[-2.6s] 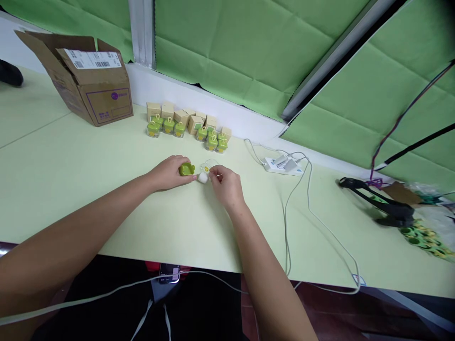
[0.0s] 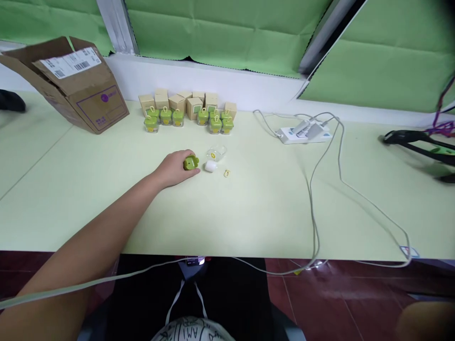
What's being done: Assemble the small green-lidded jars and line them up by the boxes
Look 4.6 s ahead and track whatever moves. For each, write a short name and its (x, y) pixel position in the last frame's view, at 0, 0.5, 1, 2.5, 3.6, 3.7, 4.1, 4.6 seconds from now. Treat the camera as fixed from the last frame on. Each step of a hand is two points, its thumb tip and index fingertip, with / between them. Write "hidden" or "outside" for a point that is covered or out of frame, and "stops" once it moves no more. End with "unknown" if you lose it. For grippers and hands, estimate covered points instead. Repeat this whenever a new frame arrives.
small yellow plastic loop: (226, 173) (226, 173) (226, 173) (209, 158) (207, 155) (206, 156) (200, 162) hidden
left hand: (200, 170)/(196, 161) (200, 169)/(196, 161) (200, 169)/(194, 161) (189, 150)/(201, 139) (183, 158)/(184, 163) (191, 159)/(192, 154) (199, 170)/(203, 162) (201, 174)/(208, 170)

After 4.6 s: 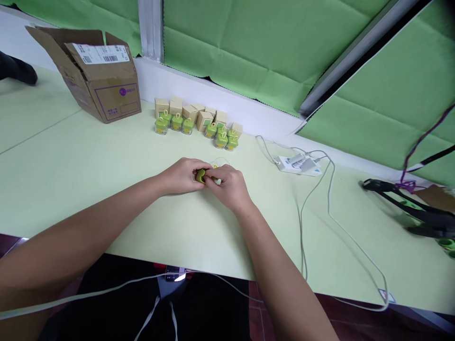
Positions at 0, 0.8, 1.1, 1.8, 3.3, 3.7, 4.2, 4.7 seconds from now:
left hand: (203, 183)/(210, 180) (206, 185)/(213, 180) (204, 185)/(211, 178) (204, 187)/(211, 184) (212, 182)/(221, 171) (211, 182)/(220, 171) (212, 181)/(221, 170) (206, 178)/(221, 167)
right hand: (210, 178)/(203, 183) (208, 178)/(202, 184) (210, 180)/(201, 186) (208, 182)/(202, 187) (207, 173)/(205, 173) (205, 173)/(205, 173) (207, 172)/(205, 170) (205, 170)/(207, 170)

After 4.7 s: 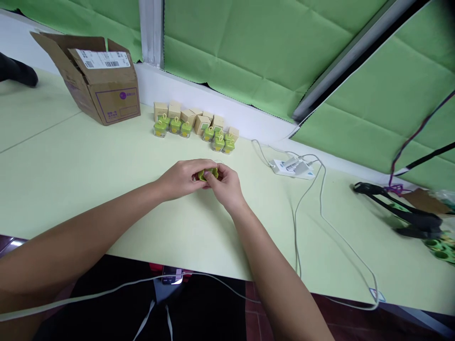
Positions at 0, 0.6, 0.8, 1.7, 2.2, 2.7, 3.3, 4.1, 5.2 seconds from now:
green plastic lid: (206, 174) (205, 175) (205, 175) (204, 175) (206, 176) (205, 176) (205, 158) (202, 165) (198, 158)
small yellow plastic loop: hidden hidden hidden hidden hidden hidden (205, 159) hidden (189, 156)
white plastic insert: hidden hidden hidden hidden hidden hidden (210, 179) (217, 164) (214, 164)
left hand: (203, 180)/(219, 169) (204, 180)/(217, 171) (203, 180)/(217, 172) (202, 180)/(216, 172) (207, 181)/(218, 171) (206, 182)/(218, 172) (209, 169)/(205, 151) (206, 175)/(206, 157) (206, 163)/(200, 153)
right hand: (203, 171)/(205, 172) (205, 172)/(203, 173) (204, 172)/(203, 173) (205, 172)/(203, 174) (207, 173)/(203, 175) (203, 174)/(204, 176) (229, 157)/(224, 167) (215, 159)/(218, 158) (218, 158)/(212, 159)

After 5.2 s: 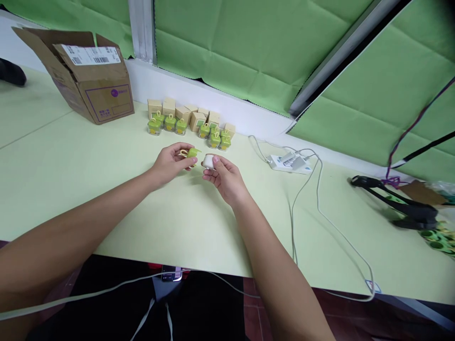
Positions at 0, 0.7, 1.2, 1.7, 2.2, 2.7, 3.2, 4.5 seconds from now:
left hand: (200, 161)/(194, 150) (199, 159)/(194, 150) (199, 160)/(195, 150) (200, 161)/(195, 151) (200, 161)/(195, 151) (200, 161)/(196, 152) (197, 155)/(200, 156) (196, 156)/(202, 158)

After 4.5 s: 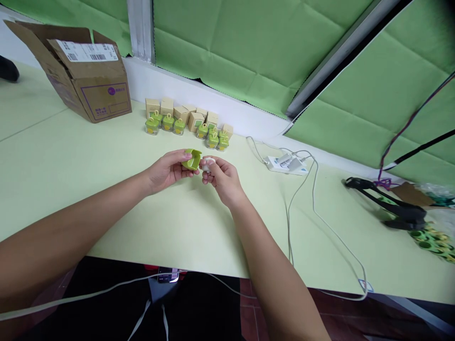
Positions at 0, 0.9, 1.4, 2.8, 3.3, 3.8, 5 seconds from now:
white plastic insert: (208, 164) (210, 163) (208, 162) (205, 165) (204, 168) stops
left hand: (194, 156)/(200, 159) (193, 152)/(198, 155) (194, 155)/(197, 155) (205, 165)/(198, 165) (204, 165)/(197, 166) (205, 169)/(198, 169) (206, 170)/(198, 168)
right hand: (207, 158)/(203, 161) (210, 155)/(204, 159) (211, 157)/(204, 157) (206, 162)/(199, 160) (202, 164)/(197, 163) (200, 167)/(195, 164) (199, 168)/(194, 162)

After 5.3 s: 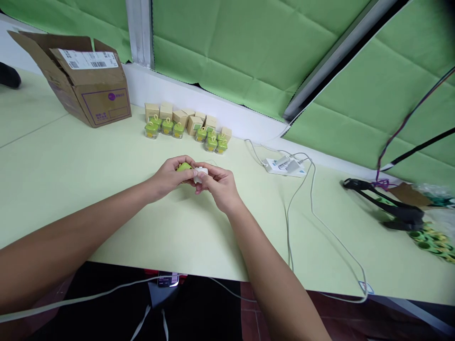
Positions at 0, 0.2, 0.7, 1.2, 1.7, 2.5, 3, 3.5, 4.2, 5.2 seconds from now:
right hand: (197, 172)/(193, 166) (198, 171)/(193, 165) (200, 169)/(195, 164) (208, 166)/(198, 158) (204, 170)/(198, 158) (203, 166)/(196, 164) (202, 167)/(194, 163) (205, 166)/(196, 161) (203, 165)/(194, 166) (204, 165)/(195, 161)

